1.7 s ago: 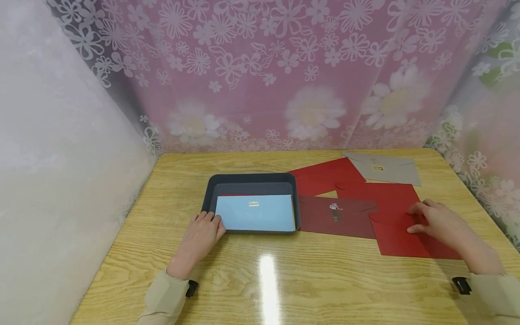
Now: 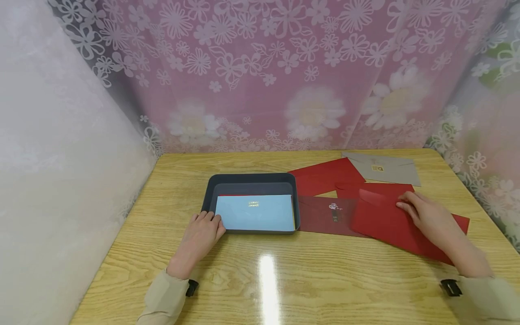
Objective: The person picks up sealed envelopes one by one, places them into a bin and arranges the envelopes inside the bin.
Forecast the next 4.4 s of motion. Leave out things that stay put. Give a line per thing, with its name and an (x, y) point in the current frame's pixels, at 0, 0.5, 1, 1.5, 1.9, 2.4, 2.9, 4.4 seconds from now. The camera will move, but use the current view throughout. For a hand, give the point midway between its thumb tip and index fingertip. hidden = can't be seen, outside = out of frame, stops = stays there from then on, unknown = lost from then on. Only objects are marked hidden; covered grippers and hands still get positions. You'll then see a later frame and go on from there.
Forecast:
red envelope: (409, 226) (398, 211) (352, 193) (292, 185) (261, 190) (256, 206) (255, 213) (254, 219)
right hand: (402, 205) (387, 189) (344, 172) (297, 165) (270, 173) (265, 189) (271, 197) (342, 209)

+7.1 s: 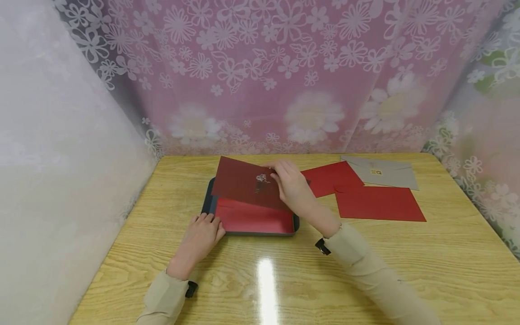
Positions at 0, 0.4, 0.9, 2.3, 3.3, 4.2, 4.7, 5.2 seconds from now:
maroon envelope with flower emblem: (261, 185) (256, 202) (256, 208) (255, 215) stops
red envelope: (378, 202) (378, 202) (378, 202) (378, 202) (378, 203) (371, 219) (367, 212) (365, 196)
right hand: (273, 171) (267, 186) (268, 191) (338, 181) (373, 194) (370, 207) (362, 196) (355, 181)

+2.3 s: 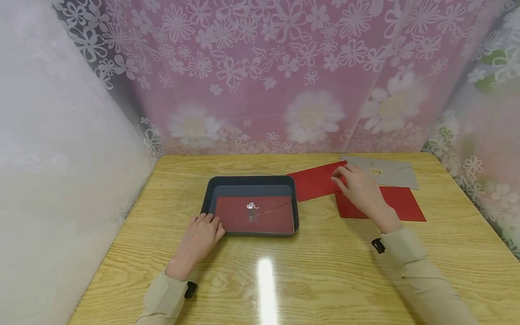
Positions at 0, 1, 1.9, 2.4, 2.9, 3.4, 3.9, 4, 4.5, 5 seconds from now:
red envelope: (379, 203) (378, 202) (371, 219) (367, 212) (365, 196) (330, 181) (284, 181) (274, 180) (258, 192) (255, 210)
right hand: (337, 180) (373, 194) (369, 206) (362, 196) (355, 180) (324, 163) (286, 162) (280, 161) (262, 176) (265, 193)

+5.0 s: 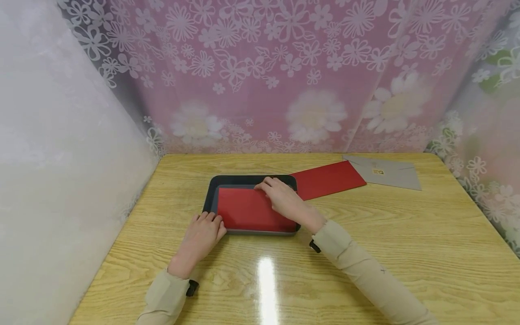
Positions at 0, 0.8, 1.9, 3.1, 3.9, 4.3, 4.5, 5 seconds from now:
red envelope: (327, 180) (327, 180) (334, 185) (344, 207) (347, 216) (348, 215) (348, 214) (356, 199)
right hand: (267, 192) (297, 179) (329, 198) (342, 204) (348, 207) (347, 204) (348, 198) (349, 182)

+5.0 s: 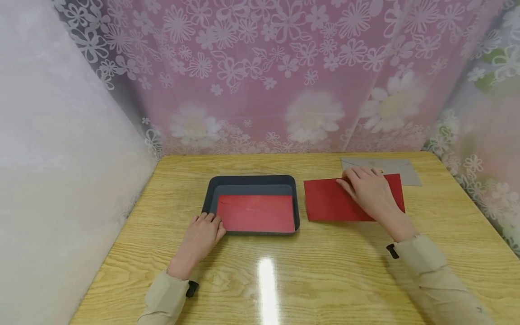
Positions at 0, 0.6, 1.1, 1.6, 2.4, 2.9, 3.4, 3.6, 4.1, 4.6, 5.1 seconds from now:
red envelope: (353, 198) (329, 183) (276, 187) (257, 204) (255, 213) stops
gray envelope with gold seal: (383, 169) (383, 169) (383, 169) (383, 169) (383, 169) (383, 169) (383, 169) (383, 169) (380, 172) (373, 180) (365, 188)
right hand: (347, 181) (326, 162) (281, 168) (268, 186) (273, 192) (315, 170) (358, 170) (364, 174) (367, 182) (360, 189) (352, 201)

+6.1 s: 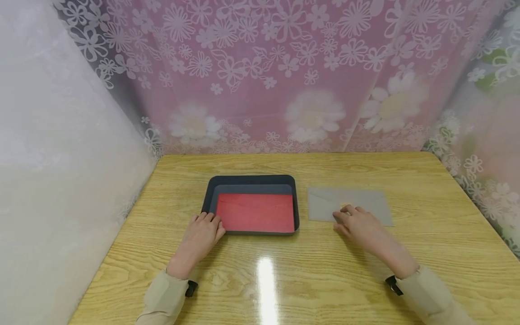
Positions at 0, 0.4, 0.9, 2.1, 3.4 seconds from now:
gray envelope with gold seal: (349, 206) (348, 208) (348, 209) (350, 195) (255, 187)
right hand: (338, 220) (340, 213) (347, 201) (346, 176) (261, 169)

